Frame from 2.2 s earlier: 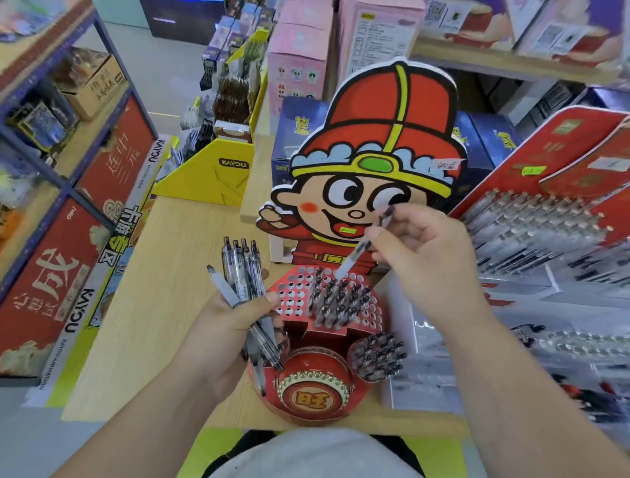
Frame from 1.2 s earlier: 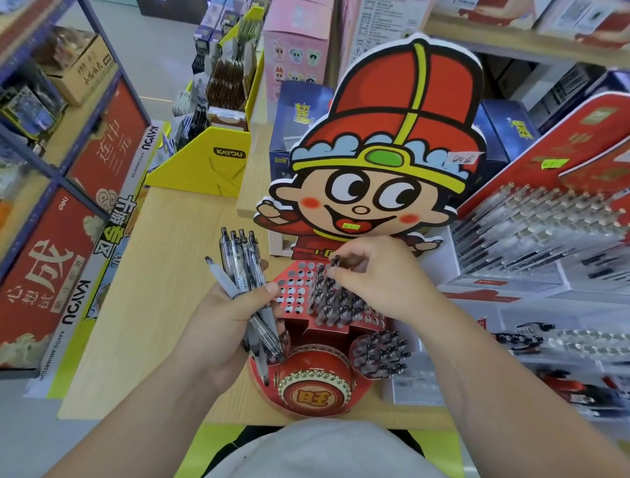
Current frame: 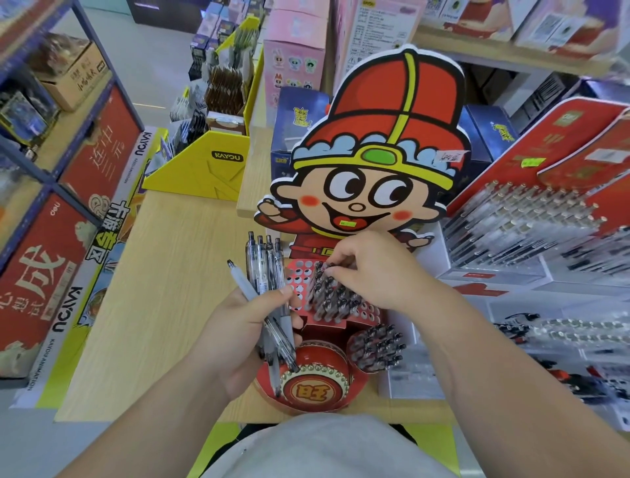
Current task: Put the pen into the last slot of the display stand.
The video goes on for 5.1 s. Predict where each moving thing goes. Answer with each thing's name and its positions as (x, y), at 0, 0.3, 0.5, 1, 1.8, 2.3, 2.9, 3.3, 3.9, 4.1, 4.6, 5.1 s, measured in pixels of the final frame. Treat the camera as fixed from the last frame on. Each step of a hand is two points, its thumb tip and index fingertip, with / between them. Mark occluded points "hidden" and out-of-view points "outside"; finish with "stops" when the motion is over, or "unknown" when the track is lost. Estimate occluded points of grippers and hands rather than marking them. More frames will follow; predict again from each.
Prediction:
bunch of gel pens: (270, 301) (274, 300) (279, 298) (284, 296) (274, 298) (276, 296) (273, 297) (273, 295) (272, 301) (272, 302) (286, 304) (308, 304)
clear gel pen with grey grip: hidden hidden (298, 281) (338, 274) (347, 266) (344, 270) (340, 275) (337, 278) (334, 279) (335, 282) hidden hidden
clear gel pen with grey grip: (262, 313) (265, 316) (268, 317) (275, 311) (264, 313) (267, 311) (264, 312) (264, 310) (263, 315) (263, 317) (274, 321) (305, 303)
left hand: (296, 290)/(301, 301) (302, 294)/(304, 302) (312, 301)/(310, 292) (310, 286)/(317, 296) (291, 278)/(294, 287) (295, 279)/(299, 293) (291, 281)/(297, 296) (291, 279)/(294, 294) (291, 284)/(297, 294) (292, 286)/(297, 302) (307, 294)/(309, 309) (330, 310)/(336, 297)
right hand: (324, 268)/(323, 270) (335, 274)/(324, 264) (326, 243)/(326, 247) (355, 235)/(358, 241) (350, 252)/(357, 249) (345, 261)/(350, 256) (341, 267)/(344, 264) (338, 269)/(339, 266) (341, 268)/(332, 261) (339, 268)/(332, 262) (348, 246)/(333, 238) (287, 279)/(317, 296)

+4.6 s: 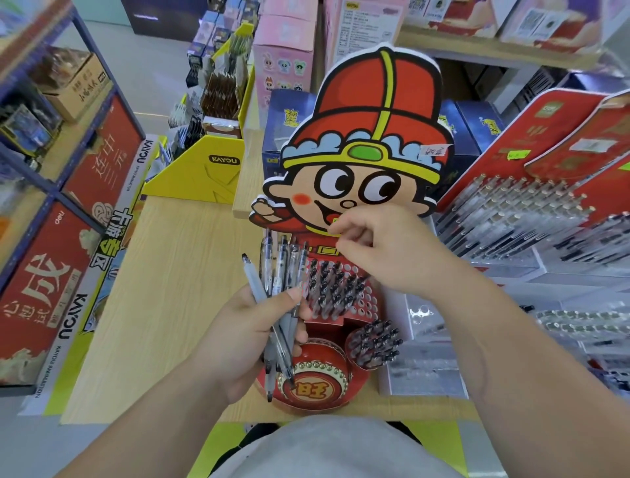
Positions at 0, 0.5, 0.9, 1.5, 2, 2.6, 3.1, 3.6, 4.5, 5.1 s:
bunch of gel pens: (281, 301) (302, 301) (288, 311) (275, 301) (266, 293) (295, 280) (272, 294) (267, 297) (284, 295) (284, 296)
clear gel pen with grey grip: (269, 317) (299, 299) (313, 311) (349, 254) (309, 280) (327, 308) (398, 232) (357, 261) (347, 275) (344, 278)
left hand: (301, 291)/(303, 305) (323, 305)/(329, 293) (337, 304)/(329, 281) (288, 277)/(294, 272) (280, 264)/(278, 257) (320, 270)/(311, 243) (288, 275)/(283, 261) (280, 283)/(280, 267) (294, 282)/(296, 267) (295, 281)/(297, 265)
right hand: (341, 242)/(326, 236) (280, 276)/(310, 291) (308, 261)/(312, 279) (382, 238)/(405, 232) (346, 311)/(336, 287) (325, 282)/(330, 265) (405, 225)/(412, 211) (358, 261)/(357, 250) (350, 275)/(344, 266) (350, 264)/(339, 262)

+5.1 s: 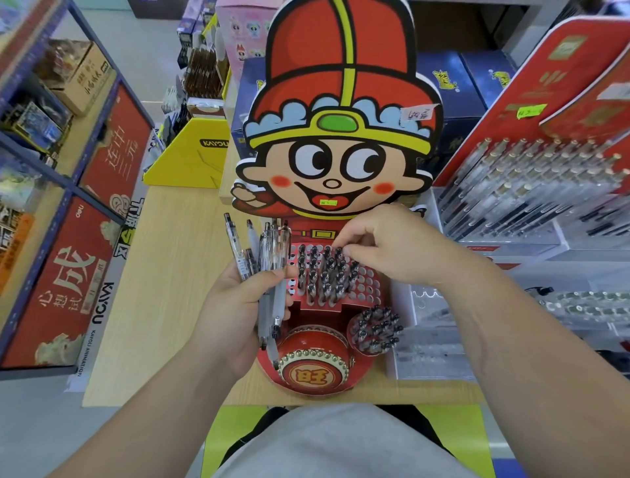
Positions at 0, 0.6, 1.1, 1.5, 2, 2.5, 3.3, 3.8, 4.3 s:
bunch of gel pens: (270, 286) (250, 298) (259, 314) (277, 317) (270, 322) (259, 301) (265, 307) (266, 309) (266, 313)
clear gel pen with grey grip: hidden (267, 291) (294, 304) (335, 276) (391, 243) (364, 262) (353, 267) stops
left hand: (280, 269)/(283, 252) (267, 283)/(268, 263) (287, 321)/(297, 282) (302, 296)/(317, 291) (275, 294)/(312, 300) (273, 282)/(283, 267) (287, 292)/(288, 273) (288, 293)/(293, 278) (284, 296)/(299, 281)
right hand: (341, 248)/(329, 247) (339, 253)/(332, 249) (318, 249)/(307, 255) (385, 227)/(367, 223) (402, 223)/(395, 214) (372, 248)/(368, 242) (354, 249)/(350, 249) (352, 251)/(351, 256) (352, 250)/(348, 252)

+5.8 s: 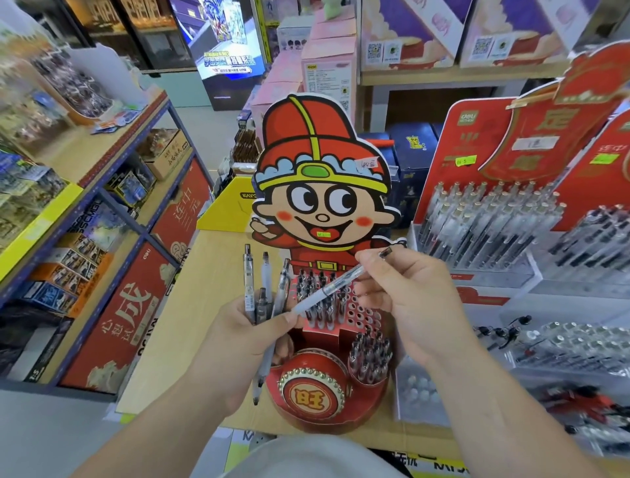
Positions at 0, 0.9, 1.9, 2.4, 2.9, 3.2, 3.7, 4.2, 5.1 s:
bunch of gel pens: (264, 317) (250, 294) (244, 289) (251, 287) (248, 288) (248, 290) (252, 276) (269, 279) (242, 302)
clear gel pen with grey grip: (340, 283) (312, 254) (305, 253) (313, 262) (306, 268) hidden hidden hidden hidden
clear gel pen with grey grip: (276, 317) (257, 293) (251, 287) (259, 287) (256, 286) (255, 289) (264, 275) (290, 283) (343, 231)
left hand: (292, 314)/(293, 313) (264, 281)/(272, 281) (259, 277)/(268, 278) (266, 276)/(275, 278) (264, 276)/(271, 277) (263, 278)/(272, 279) (269, 261)/(277, 292) (296, 276)/(294, 290) (258, 269)/(277, 282)
right hand: (362, 256)/(357, 270) (317, 252)/(316, 240) (316, 245)/(312, 245) (321, 256)/(317, 251) (303, 258)/(302, 257) (323, 251)/(312, 250) (336, 240)/(326, 237) (311, 263)/(304, 262) (358, 225)/(355, 219)

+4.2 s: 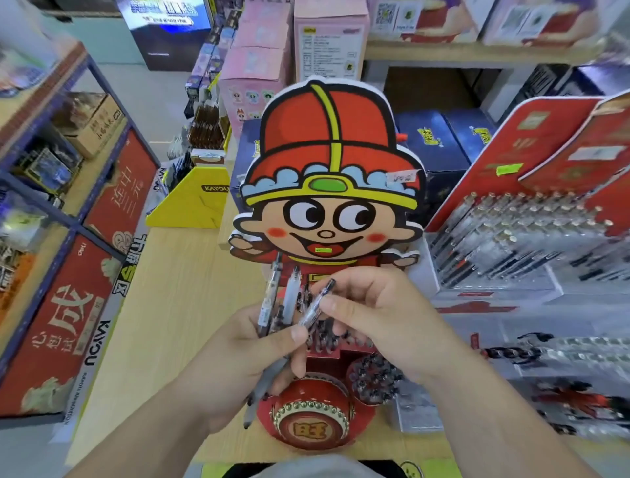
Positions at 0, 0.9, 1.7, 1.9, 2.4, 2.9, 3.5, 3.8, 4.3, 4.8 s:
bunch of gel pens: (273, 330) (231, 349) (234, 336) (235, 335) (236, 336) (242, 340) (291, 348) (296, 335) (284, 329) (245, 328)
clear gel pen with grey grip: (299, 330) (362, 259) (322, 284) (322, 289) (314, 297) hidden hidden hidden hidden hidden
clear gel pen with grey grip: hidden hidden hidden hidden hidden (241, 380) (289, 397) (320, 354) (337, 318) (348, 281)
left hand: (310, 326)/(305, 340) (249, 307)/(272, 315) (249, 296)/(272, 305) (251, 298)/(276, 306) (254, 299)/(276, 305) (248, 307)/(282, 313) (309, 315)/(332, 312) (313, 331)/(331, 336) (295, 316)/(316, 320) (247, 295)/(276, 310)
right hand: (322, 299)/(312, 297) (381, 250)/(379, 245) (327, 274)/(331, 273) (325, 281)/(326, 278) (314, 285)/(316, 285) (356, 250)/(342, 255) (299, 345)/(308, 335) (344, 314)/(345, 309) (372, 285)/(367, 269) (353, 272)/(348, 256)

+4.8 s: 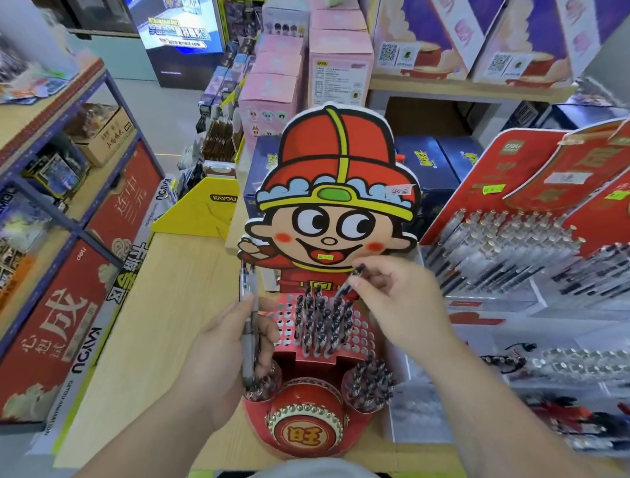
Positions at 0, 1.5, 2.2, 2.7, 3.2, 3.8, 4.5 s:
bunch of gel pens: (249, 325) (262, 329) (269, 341) (307, 347) (291, 335) (296, 315) (270, 310)
clear gel pen with grey grip: (348, 286) (324, 303) hidden hidden hidden hidden hidden
clear gel pen with grey grip: hidden (268, 324) (275, 336) (323, 340) (351, 317) (363, 367) (372, 279)
left hand: (253, 295)/(279, 311) (274, 307)/(295, 301) (281, 317)/(296, 317) (321, 332)/(343, 328) (307, 329)/(318, 329) (335, 331)/(321, 315) (271, 295)/(292, 303)
right hand: (352, 277)/(348, 263) (326, 292)/(320, 288) (347, 273)/(337, 267) (340, 303)/(333, 313) (387, 295)/(378, 291) (347, 340)/(341, 348) (369, 279)/(372, 266)

